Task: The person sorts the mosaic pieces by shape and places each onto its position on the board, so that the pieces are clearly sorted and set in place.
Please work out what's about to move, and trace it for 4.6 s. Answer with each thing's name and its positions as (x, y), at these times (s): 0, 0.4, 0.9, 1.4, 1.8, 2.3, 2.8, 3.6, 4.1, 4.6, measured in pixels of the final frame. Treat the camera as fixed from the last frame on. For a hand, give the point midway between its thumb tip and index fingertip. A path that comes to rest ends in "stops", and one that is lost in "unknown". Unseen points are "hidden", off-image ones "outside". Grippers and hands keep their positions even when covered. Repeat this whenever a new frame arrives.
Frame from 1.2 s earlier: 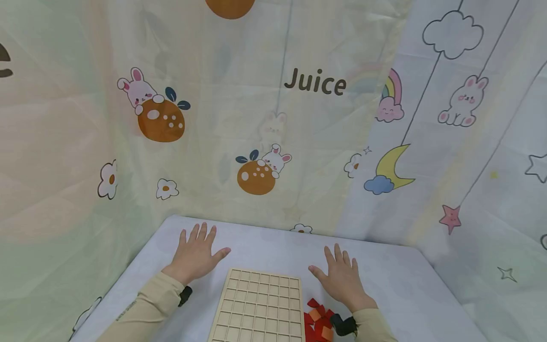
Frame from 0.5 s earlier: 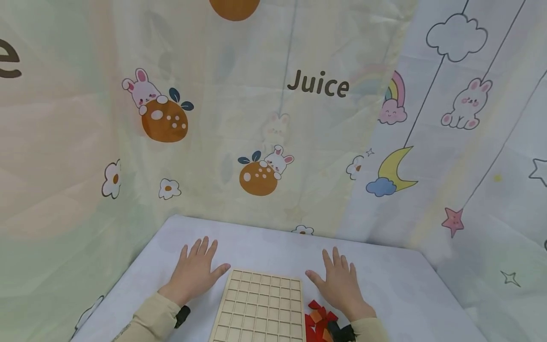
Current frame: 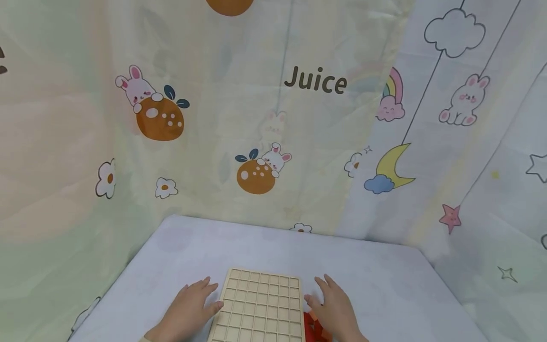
orange square tile: (314, 314) (314, 314) (314, 313) (314, 314) (314, 313) (314, 312) (313, 311) (300, 309) (295, 313) (294, 315)
left hand: (220, 297) (224, 311) (219, 329) (223, 325) stops
right hand: (313, 289) (309, 306) (317, 317) (317, 320) (318, 319) (317, 317) (316, 317) (299, 315) (295, 318) (295, 319)

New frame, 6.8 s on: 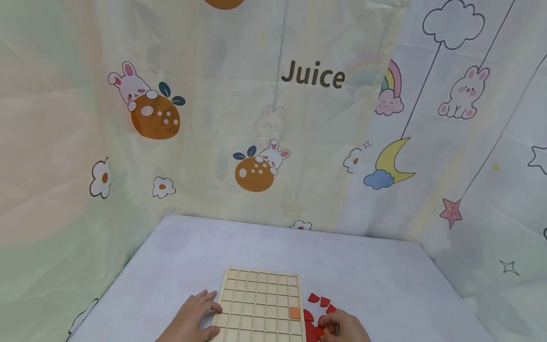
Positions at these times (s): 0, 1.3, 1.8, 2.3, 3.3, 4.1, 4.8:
orange square tile: (327, 331) (335, 325) (332, 316) (313, 316) (285, 312) stops
right hand: (321, 334) (336, 332) (332, 323) (313, 319) (285, 316) stops

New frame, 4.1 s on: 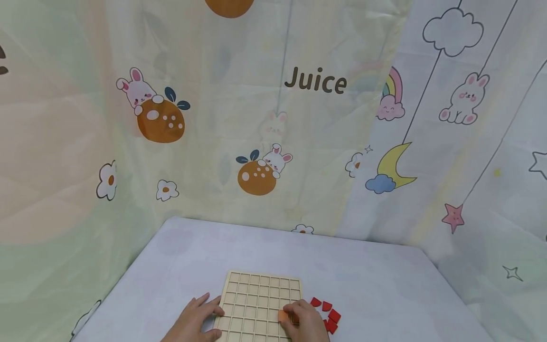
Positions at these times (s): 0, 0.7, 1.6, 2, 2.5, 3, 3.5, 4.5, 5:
red square tile: (334, 316) (334, 316) (334, 316) (335, 316) (336, 315) (337, 314) (338, 315) (328, 306) (317, 304)
right hand: (281, 320) (283, 319) (291, 315) (312, 311) (335, 315) (342, 321) (343, 322) (331, 311) (318, 308)

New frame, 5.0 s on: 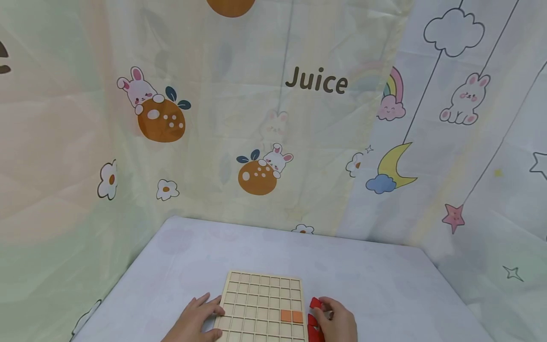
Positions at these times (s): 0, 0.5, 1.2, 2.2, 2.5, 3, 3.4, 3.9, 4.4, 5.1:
red square tile: (317, 304) (301, 305) (282, 308) (274, 313) stops
right hand: (319, 308) (301, 309) (283, 312) (275, 317) (275, 317) (282, 314) (307, 310) (323, 318) (332, 334) outside

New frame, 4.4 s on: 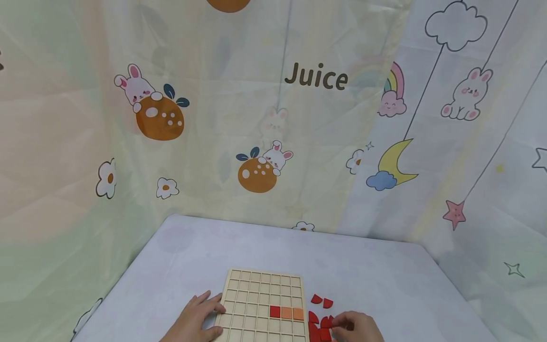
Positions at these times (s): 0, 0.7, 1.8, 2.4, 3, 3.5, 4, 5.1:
orange square tile: hidden hidden (333, 330) (319, 320) (302, 317) (290, 316) (284, 315) (270, 311)
right hand: (332, 332) outside (334, 334) (322, 323) (303, 321) (290, 322) (283, 319) (269, 314)

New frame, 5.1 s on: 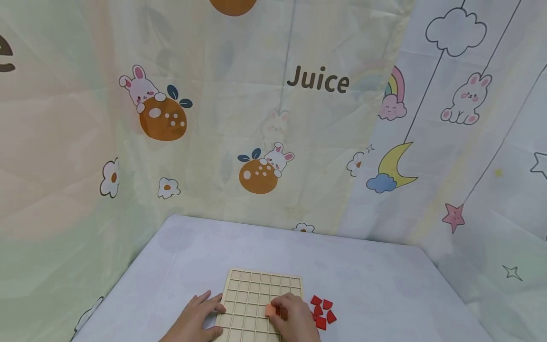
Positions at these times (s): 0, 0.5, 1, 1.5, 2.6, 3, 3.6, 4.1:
right hand: (269, 314) (267, 314) (264, 314) (264, 314) (273, 313) (290, 314) (314, 311) (324, 314)

